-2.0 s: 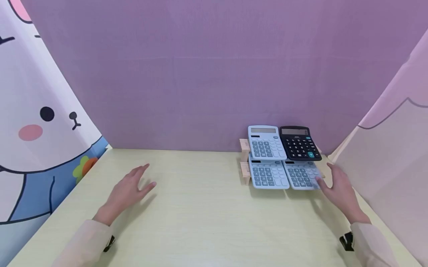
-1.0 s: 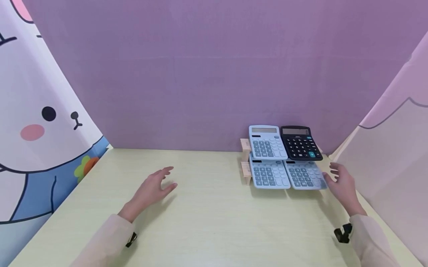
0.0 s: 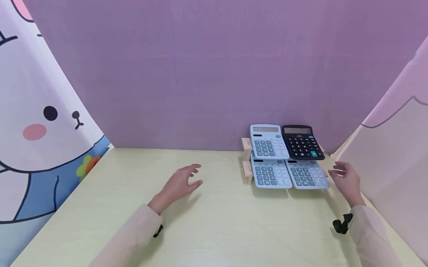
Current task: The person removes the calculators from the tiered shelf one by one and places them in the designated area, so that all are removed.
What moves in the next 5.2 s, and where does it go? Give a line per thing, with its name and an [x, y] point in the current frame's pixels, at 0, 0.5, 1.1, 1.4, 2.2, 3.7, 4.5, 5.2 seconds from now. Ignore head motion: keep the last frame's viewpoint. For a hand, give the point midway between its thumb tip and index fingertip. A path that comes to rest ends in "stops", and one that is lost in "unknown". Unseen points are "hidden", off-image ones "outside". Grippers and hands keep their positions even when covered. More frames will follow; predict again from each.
left hand: [200, 175] [213, 172] [226, 171] [232, 169] [242, 166] stops
right hand: [333, 167] [330, 169] [326, 171] [325, 171] [323, 172] stops

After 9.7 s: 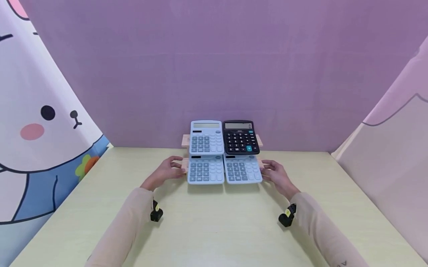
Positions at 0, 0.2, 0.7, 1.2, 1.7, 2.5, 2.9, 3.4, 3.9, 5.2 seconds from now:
right hand: [261, 166] [262, 166] [261, 166] [261, 166] [266, 162] [264, 153] [259, 152] stops

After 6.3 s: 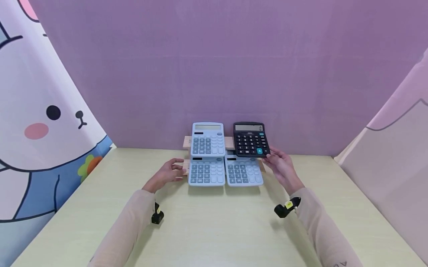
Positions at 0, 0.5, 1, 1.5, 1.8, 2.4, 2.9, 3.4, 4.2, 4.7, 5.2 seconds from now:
black calculator: [251, 139] [260, 140] [272, 142] [280, 143] [284, 147] [283, 155] [281, 162] [280, 165] stops
right hand: [266, 152] [276, 153] [287, 155] [297, 158] [300, 161] [300, 168] [297, 174] [296, 175] stops

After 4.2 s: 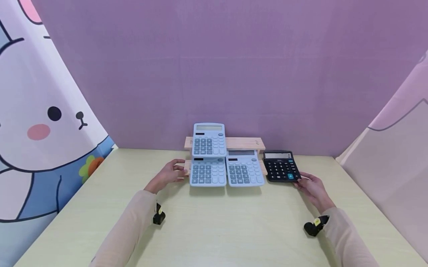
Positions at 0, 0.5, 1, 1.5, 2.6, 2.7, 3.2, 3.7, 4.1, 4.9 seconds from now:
right hand: [297, 177] [297, 179] [298, 179] [298, 180] [300, 181] [300, 181] [298, 176] [289, 175] [281, 171] [261, 165]

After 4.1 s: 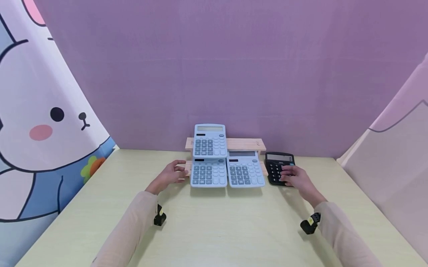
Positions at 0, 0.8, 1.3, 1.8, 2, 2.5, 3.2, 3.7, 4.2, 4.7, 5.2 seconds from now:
right hand: [282, 172] [262, 166] [249, 165] [236, 160] [231, 157] [225, 154] [224, 152] [224, 152] [224, 152] [224, 151] [229, 152]

